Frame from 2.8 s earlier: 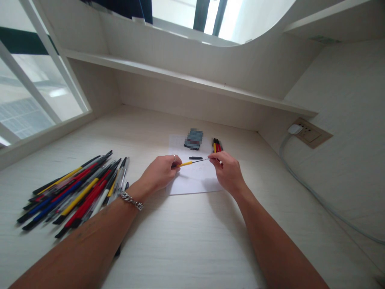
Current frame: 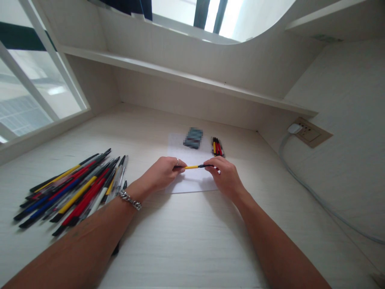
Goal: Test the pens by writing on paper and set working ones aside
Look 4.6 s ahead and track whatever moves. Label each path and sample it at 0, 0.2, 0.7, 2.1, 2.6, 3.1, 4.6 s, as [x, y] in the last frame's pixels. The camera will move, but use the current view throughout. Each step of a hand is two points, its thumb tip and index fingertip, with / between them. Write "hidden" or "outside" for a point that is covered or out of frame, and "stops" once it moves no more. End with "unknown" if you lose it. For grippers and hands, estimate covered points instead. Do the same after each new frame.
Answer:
yellow and black pen: [191, 167] [191, 168] [192, 167] [193, 171] [226, 160] [238, 160] [198, 168]
black pen grip section: [205, 165] [204, 167] [206, 167] [204, 171] [225, 176] [228, 176] [183, 171]
left hand: [183, 169]/[188, 169] [183, 170]/[187, 169] [185, 168]/[188, 167] [190, 173]/[193, 161] [187, 168]/[185, 160] [177, 166]/[181, 163] [174, 178]/[179, 169]
right hand: [207, 166]/[203, 166] [205, 167]/[202, 167] [204, 168]/[203, 166] [197, 173]/[197, 166] [226, 149]/[219, 157] [253, 142]/[235, 153] [183, 170]/[185, 172]

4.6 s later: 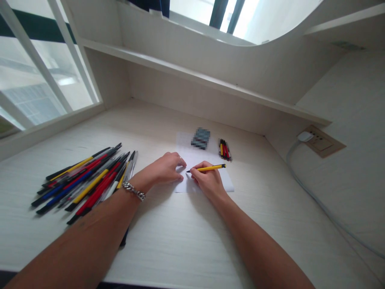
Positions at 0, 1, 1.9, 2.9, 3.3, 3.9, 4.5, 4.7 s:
yellow and black pen: [206, 169] [207, 168] [208, 158] [203, 161] [225, 147] [231, 152] stops
black pen grip section: [191, 171] [192, 171] [195, 159] [191, 158] [219, 136] [228, 144] hidden hidden
left hand: [182, 177]/[186, 168] [181, 178]/[186, 168] [192, 161]/[192, 160] [190, 161]/[190, 156] [189, 159]/[190, 153] [187, 163]/[188, 160] [187, 161]/[187, 160] [185, 158]/[185, 157]
right hand: [192, 170]/[193, 172] [194, 168]/[195, 170] [219, 151]/[218, 154] [214, 165]/[213, 166] [231, 158]/[229, 157] [235, 157]/[235, 159] [241, 156]/[237, 160] [243, 160]/[241, 160]

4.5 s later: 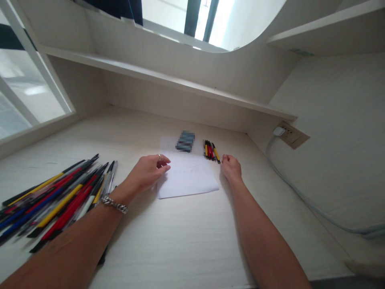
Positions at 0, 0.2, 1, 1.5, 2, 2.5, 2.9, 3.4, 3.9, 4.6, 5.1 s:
second yellow and black pen: [43, 184] [43, 184] [43, 184] [44, 181] [44, 178] [98, 155] [179, 168] [181, 170] stops
second black pen grip section: [76, 165] [76, 165] hidden hidden [69, 164] [121, 147] [192, 167] stops
left hand: [170, 166]/[170, 164] [168, 163]/[168, 162] [81, 160]/[81, 161] [67, 175]/[62, 178] [62, 171]/[61, 172] [115, 154]/[115, 153] [184, 168]/[186, 169] [187, 170]/[186, 168] [181, 156]/[181, 156] [170, 160]/[174, 158] [179, 170]/[179, 169]
right hand: [225, 155]/[221, 159] [226, 158]/[225, 159] [193, 178]/[190, 180] [192, 178]/[191, 180] [193, 178]/[190, 180] [196, 175]/[193, 177] [210, 166]/[206, 168] [207, 168]/[203, 170] [203, 168]/[199, 168] stops

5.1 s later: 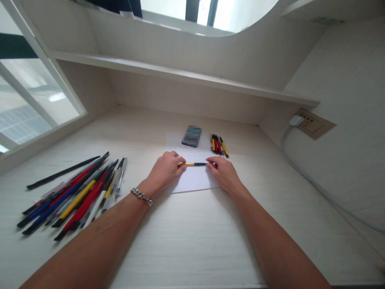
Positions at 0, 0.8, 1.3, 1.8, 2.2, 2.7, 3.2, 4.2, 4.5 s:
second yellow and black pen: [189, 165] [193, 165] [191, 164] [191, 164] [190, 163] [187, 167] [182, 166] [176, 163] [178, 164]
left hand: [185, 165]/[185, 164] [191, 165]/[191, 167] [189, 164]/[189, 166] [188, 165]/[188, 166] [187, 165]/[187, 166] [178, 172]/[195, 165] [187, 168]/[192, 167] [180, 163]/[182, 164] [182, 165]/[184, 165]
right hand: [209, 163]/[205, 160] [205, 163]/[203, 167] [205, 160]/[205, 169] [205, 160]/[203, 166] [203, 163]/[201, 164] [199, 169]/[198, 163] [203, 166]/[202, 164] [200, 159]/[198, 157] [195, 163]/[192, 162]

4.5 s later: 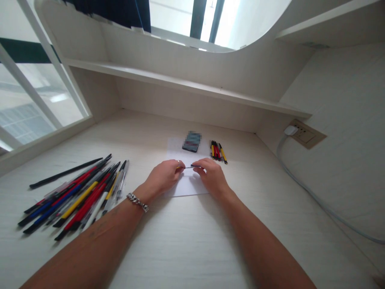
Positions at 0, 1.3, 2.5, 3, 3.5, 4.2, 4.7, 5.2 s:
second yellow and black pen: [179, 169] [181, 170] [189, 170] [191, 173] [192, 171] [187, 165] [187, 164] [184, 164]
second thin ink refill: [188, 168] [189, 169] hidden hidden hidden hidden hidden [197, 171]
left hand: [183, 169]/[185, 170] [186, 170]/[190, 170] [190, 170]/[195, 168] [191, 171]/[194, 174] [190, 171]/[196, 165] [193, 168]/[191, 155] [192, 167]/[189, 153] [186, 166]/[184, 163]
right hand: [196, 168]/[192, 167] [197, 169]/[192, 170] [195, 165]/[192, 170] [192, 171]/[190, 174] [194, 170]/[192, 173] [195, 169]/[194, 171] [196, 169]/[193, 171] [204, 171]/[200, 170]

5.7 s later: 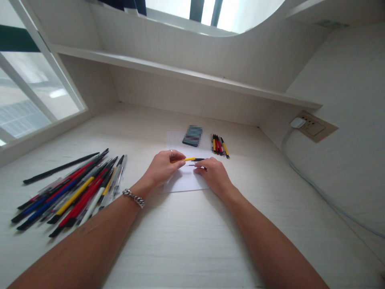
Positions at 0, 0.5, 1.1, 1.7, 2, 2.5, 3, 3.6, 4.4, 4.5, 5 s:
second yellow and black pen: [186, 160] [193, 164] [196, 172] [195, 170] [192, 161] [190, 161] [191, 164] [190, 160] [184, 157] stops
second thin ink refill: [197, 165] [197, 165] [197, 165] [197, 165] [197, 165] [197, 165] [197, 165] [197, 165] [206, 152] [204, 155] [204, 157]
left hand: [186, 162]/[186, 159] [192, 167]/[193, 164] [189, 172]/[191, 170] [191, 168]/[193, 167] [191, 166]/[192, 165] [188, 166]/[190, 166] [187, 168]/[190, 167] [188, 165]/[191, 164] [183, 162]/[186, 160] stops
right hand: [196, 170]/[194, 167] [199, 165]/[196, 163] [207, 171]/[203, 167] [206, 169]/[202, 168] [203, 165]/[199, 162] [201, 167]/[198, 168] [202, 162]/[199, 162] [207, 163]/[203, 161] [214, 157]/[210, 156] stops

